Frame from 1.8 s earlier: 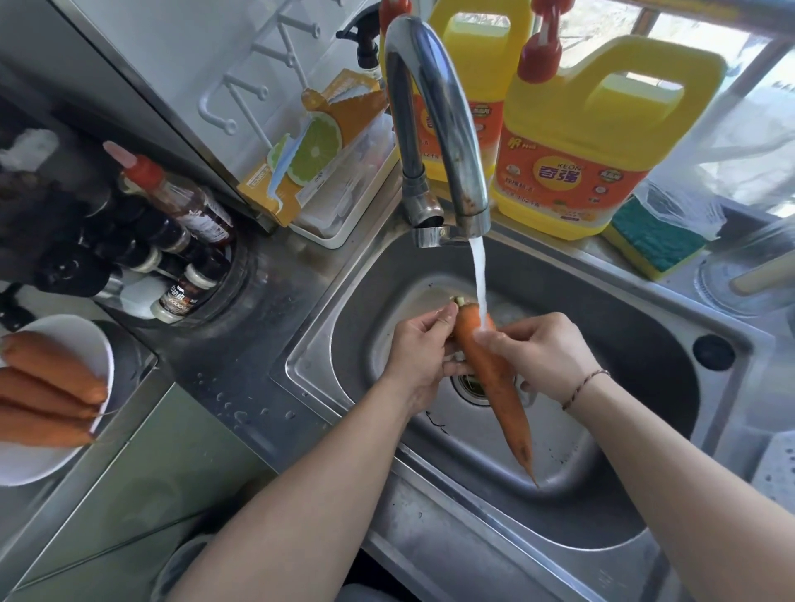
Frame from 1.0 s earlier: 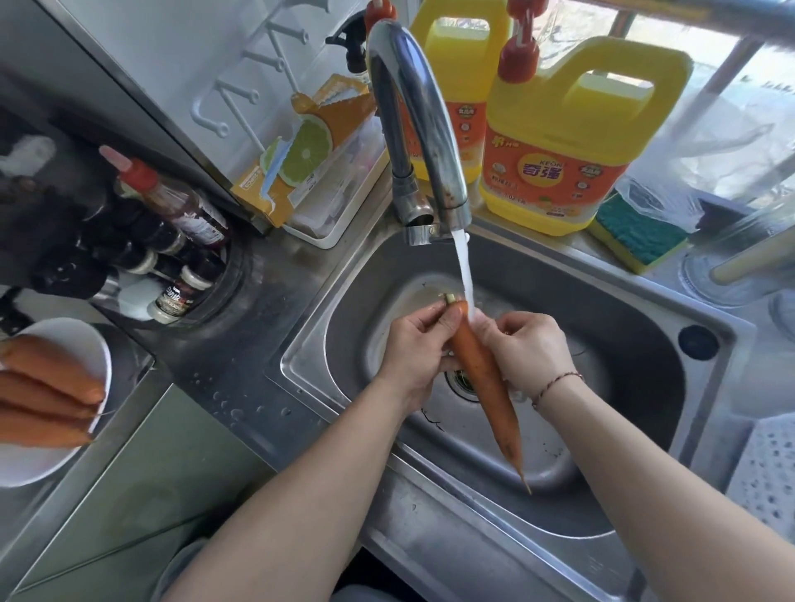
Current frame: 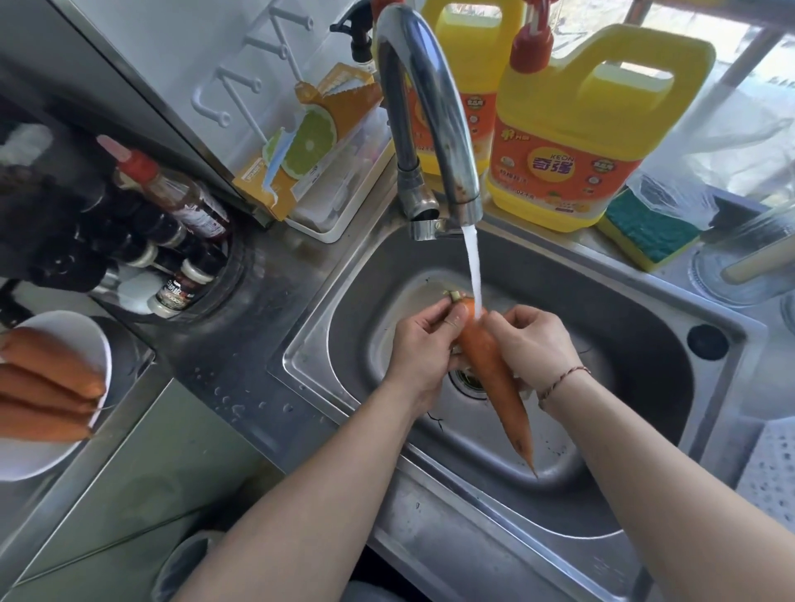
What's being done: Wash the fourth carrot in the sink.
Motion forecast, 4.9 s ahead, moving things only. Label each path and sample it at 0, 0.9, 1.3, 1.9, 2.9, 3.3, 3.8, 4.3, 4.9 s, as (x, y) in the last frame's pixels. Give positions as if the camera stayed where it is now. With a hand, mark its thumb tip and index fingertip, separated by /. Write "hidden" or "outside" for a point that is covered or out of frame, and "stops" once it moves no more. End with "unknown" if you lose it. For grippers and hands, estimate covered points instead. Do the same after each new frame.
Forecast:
orange carrot: (494, 375) (484, 348) (487, 354) (502, 357) (504, 369) (503, 364) (508, 362) (505, 359) (499, 360)
left hand: (462, 311)/(469, 306) (466, 323)/(447, 293) (496, 330)/(457, 297) (474, 311)/(468, 301) (494, 329)/(477, 303) (493, 326)/(476, 303) (474, 330)/(485, 307) (473, 330)/(483, 308) (473, 303)/(476, 302)
right hand: (481, 316)/(491, 337) (488, 369)/(484, 353) (490, 369)/(482, 359) (500, 381)/(505, 356) (501, 396)/(508, 391) (501, 391)/(504, 376) (510, 392)/(509, 369) (506, 391)/(505, 368) (497, 392)/(496, 380)

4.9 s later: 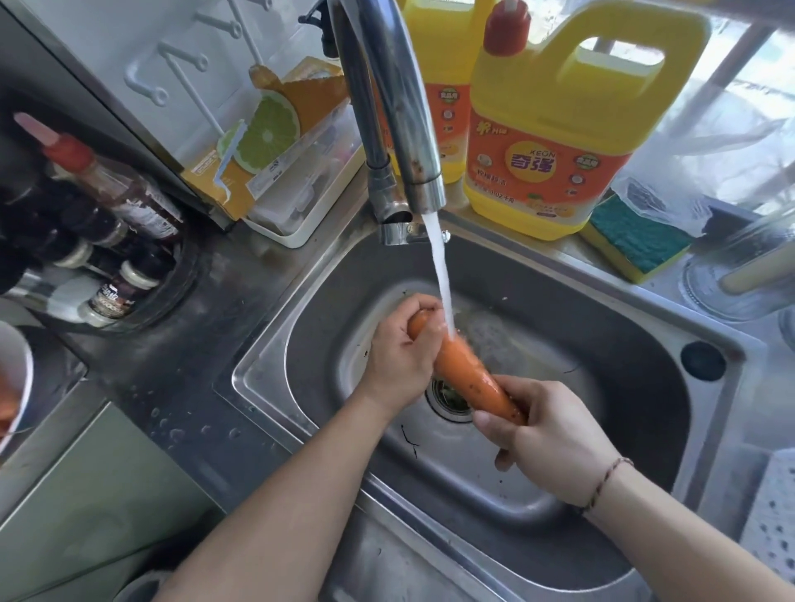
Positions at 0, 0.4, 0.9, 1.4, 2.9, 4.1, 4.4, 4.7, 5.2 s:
orange carrot: (475, 379) (475, 378) (475, 381) (459, 356) (450, 370) (465, 364) (466, 375) (453, 371) (445, 366)
left hand: (445, 314)/(449, 313) (456, 337)/(447, 316) (463, 364)/(449, 323) (441, 326)/(440, 295) (430, 327)/(428, 296) (417, 303)/(436, 304) (415, 319)/(440, 303) (425, 313)/(426, 294) (414, 315)/(411, 297)
right hand: (472, 415)/(471, 402) (474, 410)/(472, 397) (477, 398)/(477, 408) (452, 354)/(468, 393) (444, 355)/(444, 382) (454, 375)/(469, 363) (469, 363)/(457, 360) (473, 365)/(446, 345) (432, 356)/(440, 350)

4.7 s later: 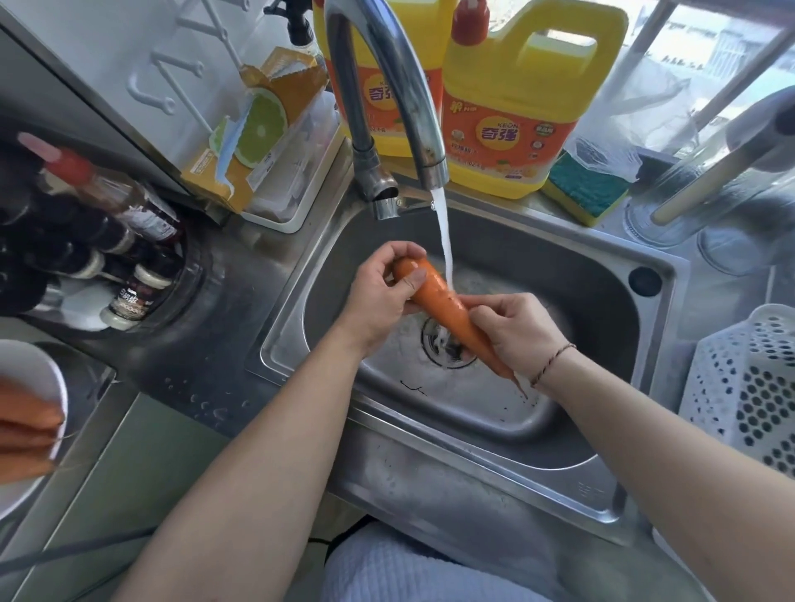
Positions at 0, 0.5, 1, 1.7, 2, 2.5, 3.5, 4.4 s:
orange carrot: (456, 318) (449, 314) (462, 319) (461, 314) (459, 318) (464, 316) (477, 326) (481, 334)
left hand: (426, 274)/(425, 257) (416, 277)/(413, 261) (434, 282)/(432, 268) (441, 272)/(438, 252) (403, 256)/(426, 252) (418, 244)/(433, 237) (456, 303)/(443, 261) (435, 281)/(446, 273)
right hand: (472, 310)/(446, 298) (438, 308)/(444, 302) (441, 286)/(457, 308) (442, 279)/(463, 303) (433, 286)/(455, 304) (457, 334)/(460, 331) (472, 351)/(476, 335) (489, 357)/(480, 351)

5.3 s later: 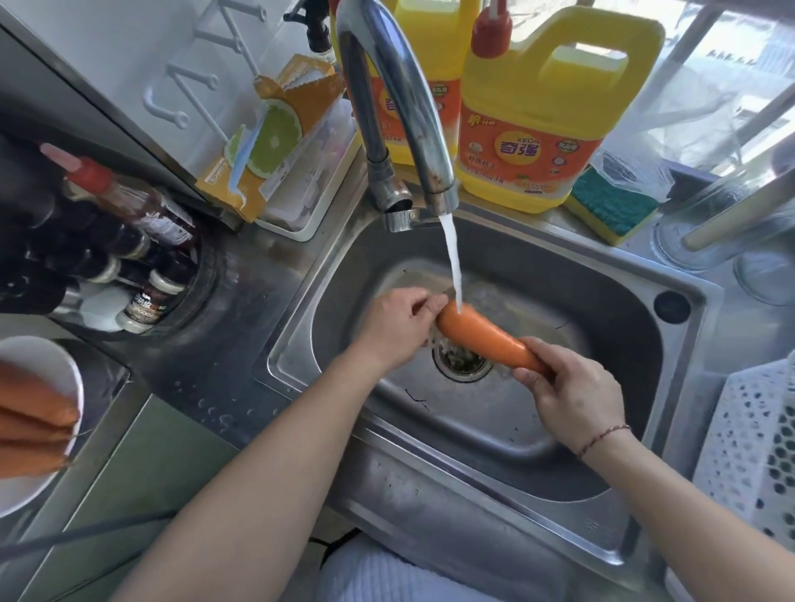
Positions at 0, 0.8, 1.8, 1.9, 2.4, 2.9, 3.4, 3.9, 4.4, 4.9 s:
orange carrot: (506, 349) (505, 361) (484, 367) (480, 368) (486, 376) (486, 381) (487, 369) (480, 361) (466, 328) (457, 316)
left hand: (440, 292)/(437, 316) (455, 310)/(445, 327) (451, 296)/(474, 292) (452, 293)/(479, 294) (457, 295)/(480, 296) (456, 294)/(476, 303) (453, 287)/(467, 295) (442, 286)/(455, 292) (405, 258)/(416, 269) (418, 274)/(418, 262)
right hand: (515, 364)/(517, 337) (505, 383)/(511, 344) (474, 405)/(478, 382) (474, 413)/(477, 396) (483, 411)/(483, 403) (484, 415)/(475, 408) (479, 395)/(491, 394) (472, 381)/(484, 382) (494, 357)/(481, 337) (486, 326)/(463, 324)

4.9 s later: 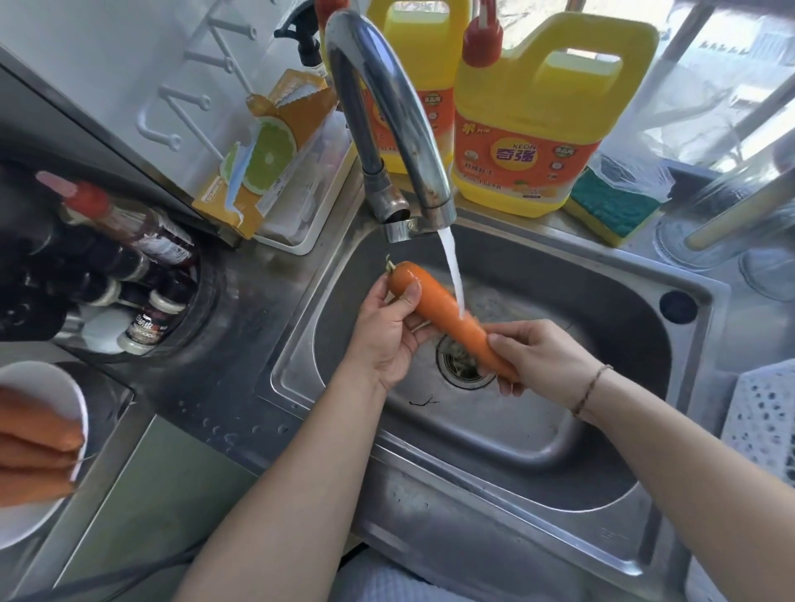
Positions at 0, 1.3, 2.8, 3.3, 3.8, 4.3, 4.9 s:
orange carrot: (460, 325) (443, 320) (453, 308) (445, 297) (445, 321) (434, 312) (432, 308)
left hand: (419, 284)/(418, 271) (406, 279)/(402, 271) (411, 269)/(387, 260) (394, 272)/(388, 257) (392, 282)/(390, 258) (386, 274)/(366, 257) (383, 271)/(370, 270)
right hand: (490, 334)/(466, 333) (440, 331)/(464, 335) (478, 303)/(490, 329) (465, 320)/(473, 320) (479, 307)/(485, 365) (476, 339)/(448, 320) (451, 308)/(463, 333)

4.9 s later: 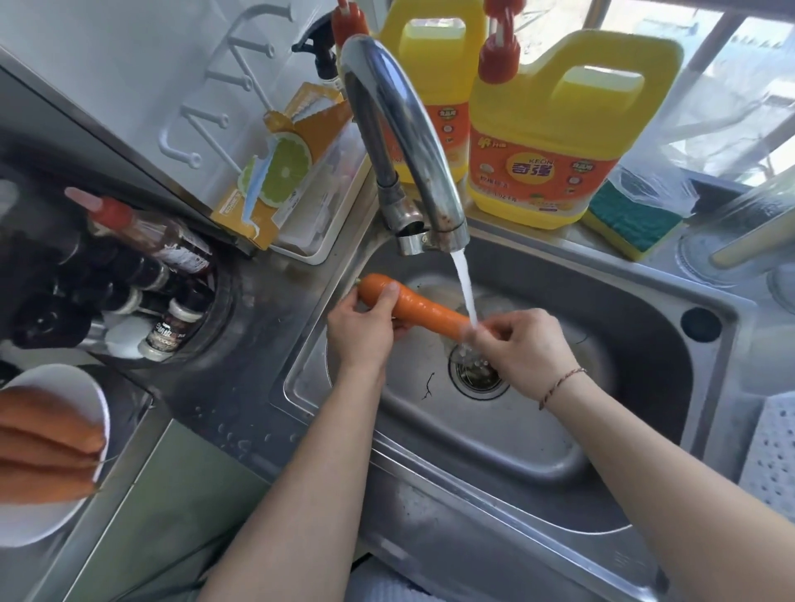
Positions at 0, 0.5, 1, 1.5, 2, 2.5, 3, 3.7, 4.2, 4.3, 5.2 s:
orange carrot: (445, 321) (446, 328) (449, 323) (456, 327) (450, 327) (446, 321) (456, 320) (455, 352) (470, 350) (477, 348) (480, 337)
left hand: (395, 283)/(383, 281) (397, 288)/(387, 283) (406, 306)/(387, 270) (424, 309)/(412, 270) (405, 304)/(392, 271) (389, 286)/(390, 274) (414, 293)/(398, 286) (450, 311)/(407, 272) (461, 300)/(421, 272) (487, 324)/(428, 273) (490, 329)/(433, 269)
right hand: (463, 323)/(475, 347) (473, 331)/(477, 368) (463, 324)/(480, 358) (462, 315)/(461, 352) (461, 347)/(464, 362) (499, 355)/(495, 334) (493, 346)/(496, 318) (471, 389)/(475, 413) (488, 380)/(489, 403) (495, 378)/(490, 397) (498, 368)/(504, 397)

